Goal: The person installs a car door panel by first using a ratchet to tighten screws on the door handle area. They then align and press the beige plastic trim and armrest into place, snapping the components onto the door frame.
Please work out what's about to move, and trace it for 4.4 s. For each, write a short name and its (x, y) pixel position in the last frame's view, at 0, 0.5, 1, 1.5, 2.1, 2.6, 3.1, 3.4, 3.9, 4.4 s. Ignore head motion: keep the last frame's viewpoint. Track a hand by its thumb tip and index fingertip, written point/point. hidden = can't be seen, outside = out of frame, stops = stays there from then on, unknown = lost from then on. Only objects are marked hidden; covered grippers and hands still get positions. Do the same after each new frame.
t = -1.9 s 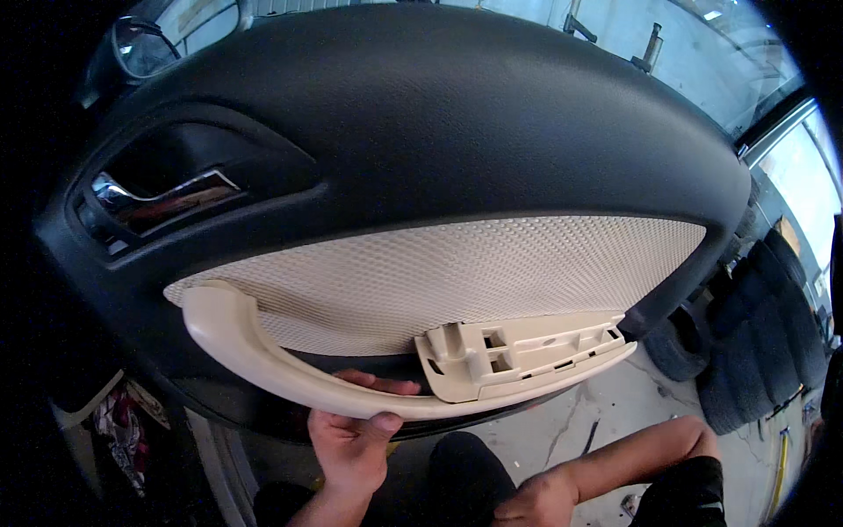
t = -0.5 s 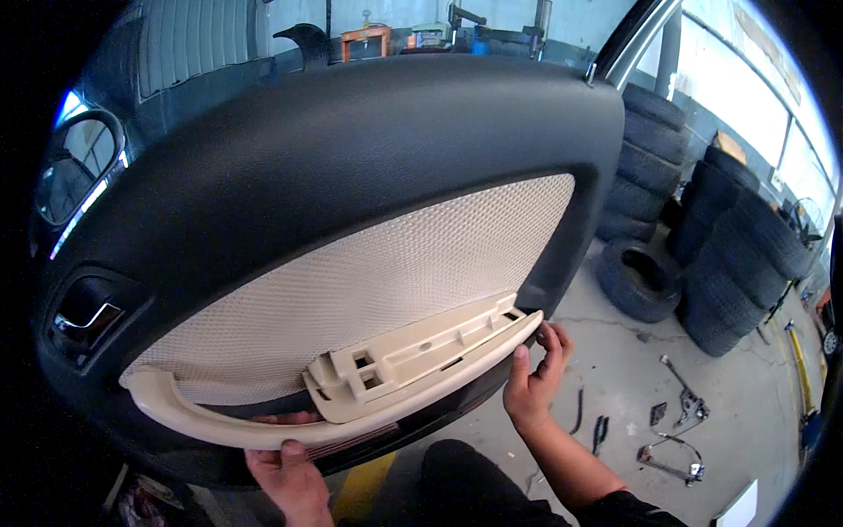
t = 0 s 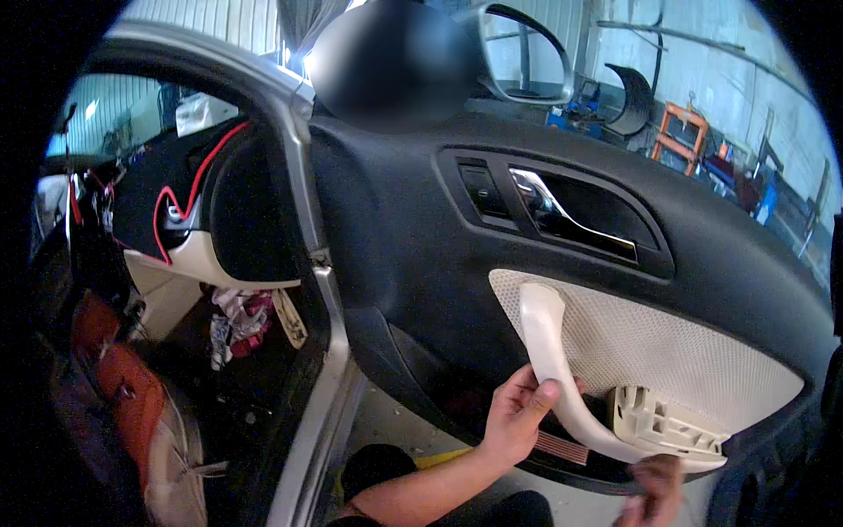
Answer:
curved beige door handle trim: (580, 424) (578, 350) (663, 356) (701, 317) (672, 339) (675, 340) (656, 395) (622, 395) (547, 414) (515, 427)
left hand: (549, 387)/(563, 372) (560, 392)/(564, 375) (586, 408)/(587, 360) (584, 401)/(590, 358) (585, 368)/(585, 372) (590, 368)/(592, 370) (578, 378)/(576, 380) (561, 380)/(558, 378) (557, 390)/(556, 374) (576, 413)/(560, 389)
right hand: (633, 492)/(640, 482) (516, 359)/(535, 297) (557, 354)/(576, 299) (559, 335)/(576, 284) (473, 469)/(511, 450) (567, 363)/(608, 403) (534, 489)/(557, 479) (517, 491)/(540, 479) (530, 493)/(563, 493) (574, 493)/(591, 489)

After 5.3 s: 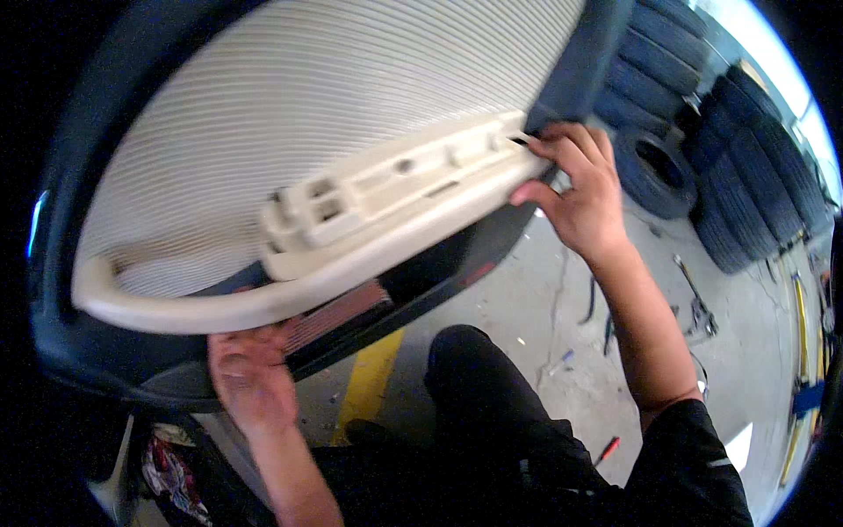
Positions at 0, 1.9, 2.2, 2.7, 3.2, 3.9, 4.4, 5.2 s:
beige padded armrest cover: (172, 438) (172, 438) (172, 438) (171, 439) outside outside outside (419, 432)
curved beige door handle trim: (310, 292) (244, 327) stops
left hand: (225, 340)/(233, 299) (260, 521)/(259, 522) (211, 451)/(207, 455) (201, 444)/(195, 465) outside/(230, 524) outside/(400, 507) outside/(408, 451) (343, 486)/(308, 434)

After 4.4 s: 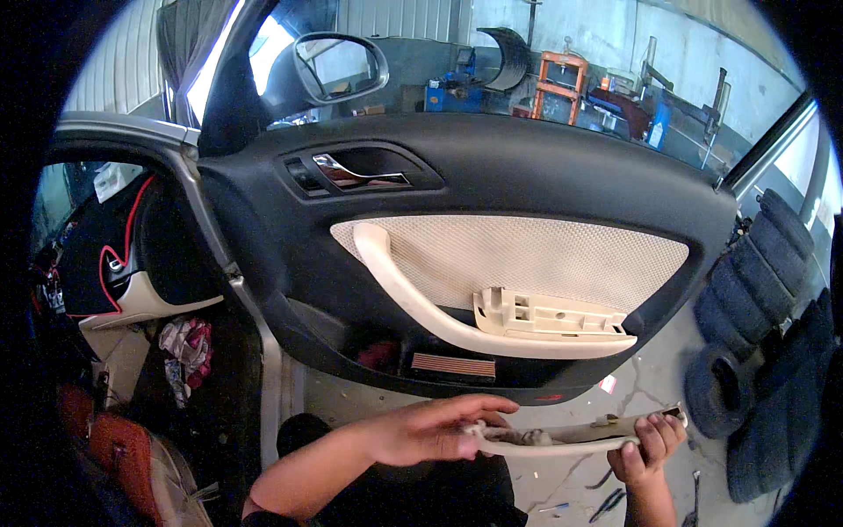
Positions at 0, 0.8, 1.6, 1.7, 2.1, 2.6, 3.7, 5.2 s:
beige padded armrest cover: (573, 437) (546, 390) (539, 309) (544, 307) (537, 309) (560, 309) (552, 302) (556, 313)
left hand: (480, 449)/(511, 420) (470, 420)/(473, 387) (498, 390)/(501, 355) (510, 369)/(512, 331) (516, 362)/(516, 326) (514, 353)/(520, 322) (555, 366)/(545, 323) (510, 330)/(513, 299)
right hand: (615, 434)/(621, 443) (619, 394)/(633, 375) (617, 345)/(597, 300) (617, 346)/(596, 302) (593, 343)/(591, 303) (702, 301)/(681, 309) (510, 204)/(548, 251) (606, 342)/(601, 288)

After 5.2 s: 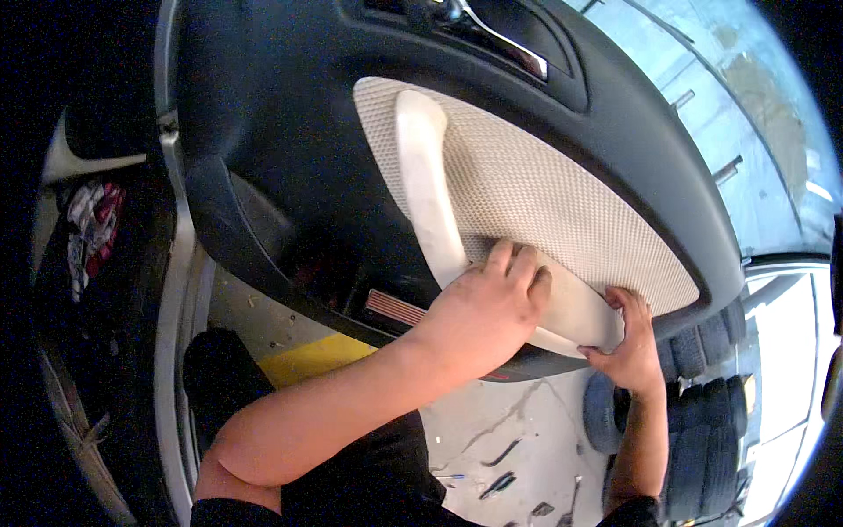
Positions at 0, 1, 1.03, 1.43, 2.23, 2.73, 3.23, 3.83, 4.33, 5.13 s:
beige padded armrest cover: (564, 303) (529, 347) (526, 352) (477, 453) (579, 293) (581, 287) (571, 288) (559, 292) (569, 310) (584, 315)
left hand: (524, 310)/(540, 274) (519, 395)/(520, 349) (516, 397)/(518, 352) (454, 456)/(476, 426) (519, 388)/(541, 349) (556, 370)/(575, 317) (552, 358)/(562, 304) (543, 330)/(549, 289) (541, 347)/(565, 303) (538, 341)/(569, 307)
right hand: (593, 349)/(612, 295) (588, 401)/(598, 373) (583, 405)/(594, 377) (537, 510)/(515, 449) (635, 344)/(636, 294) (624, 353)/(630, 304) (619, 350)/(622, 301) (572, 355)/(596, 308) (585, 350)/(613, 328) (628, 310)/(622, 338)

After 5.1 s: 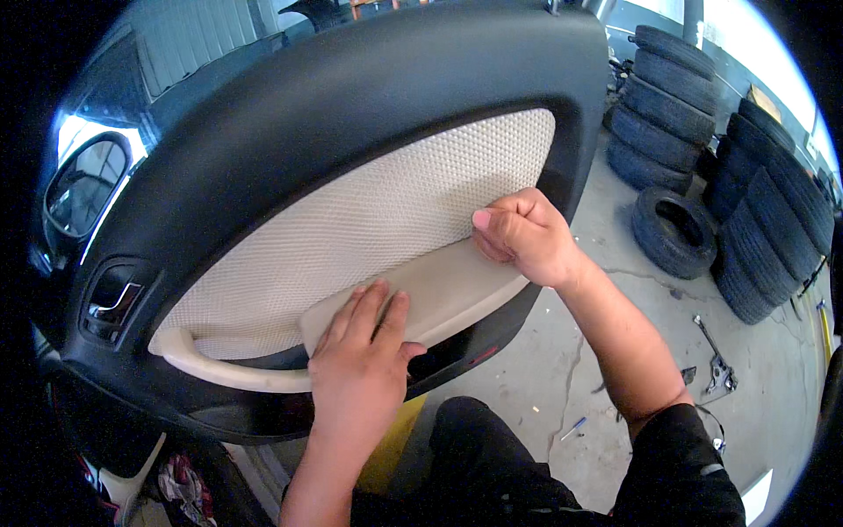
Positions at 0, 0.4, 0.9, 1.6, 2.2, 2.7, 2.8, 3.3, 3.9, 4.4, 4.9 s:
beige padded armrest cover: (424, 290) (420, 294) (437, 285) (449, 272) (333, 180) (418, 331) (427, 338) (419, 397) (392, 291) (429, 286) (431, 277)
left hand: (410, 351)/(400, 301) (412, 352)/(402, 301) (397, 350)/(390, 310) (384, 348)/(382, 289) (256, 342)/(232, 294) (302, 425)/(278, 382) (306, 430)/(281, 391) (319, 477)/(327, 387) (301, 375)/(321, 302) (333, 368)/(365, 302) (350, 358)/(378, 288)
right hand: (476, 227)/(508, 257) (513, 159)/(536, 234) (575, 287)/(568, 303) (545, 257)/(540, 243) (524, 275)/(515, 228) (497, 361)/(533, 320) (500, 357)/(534, 320) (490, 402)/(503, 377) (507, 332)/(514, 316) (498, 293)/(516, 249) (495, 292)/(512, 247)

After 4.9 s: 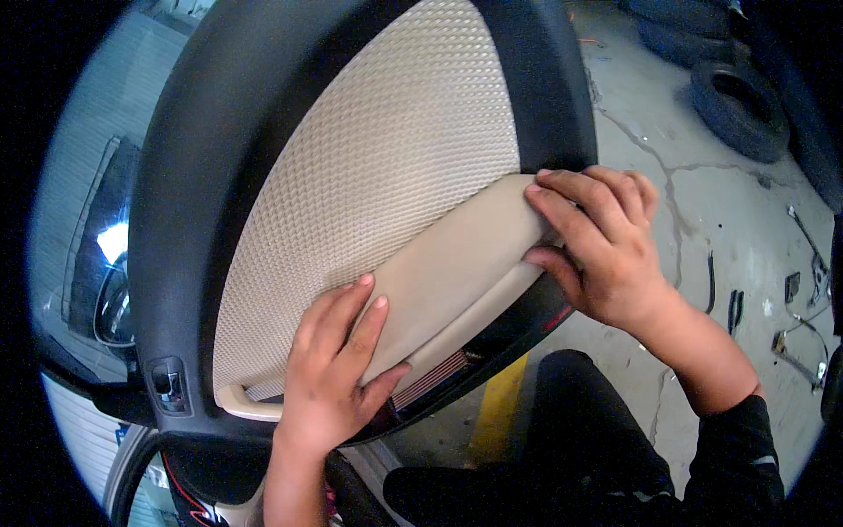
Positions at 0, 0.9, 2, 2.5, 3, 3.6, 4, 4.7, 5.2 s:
beige padded armrest cover: (448, 266) (410, 282) (338, 351) (336, 341) (382, 290) (363, 294) (359, 353) stops
left hand: (393, 371)/(389, 299) (409, 376)/(389, 304) (424, 347)/(382, 311) (447, 326)/(392, 295) (403, 358)/(385, 323) (412, 371)/(403, 335) (533, 390)/(525, 349) (585, 334)/(577, 325) (600, 346)/(594, 336)
right hand: (537, 257)/(536, 196) (508, 282)/(504, 220) (402, 288)/(443, 242) (391, 166)/(483, 191) (455, 244)/(509, 226) (535, 264)/(567, 254) (321, 270)/(466, 292) (241, 250)/(297, 241) (394, 163)/(468, 148)

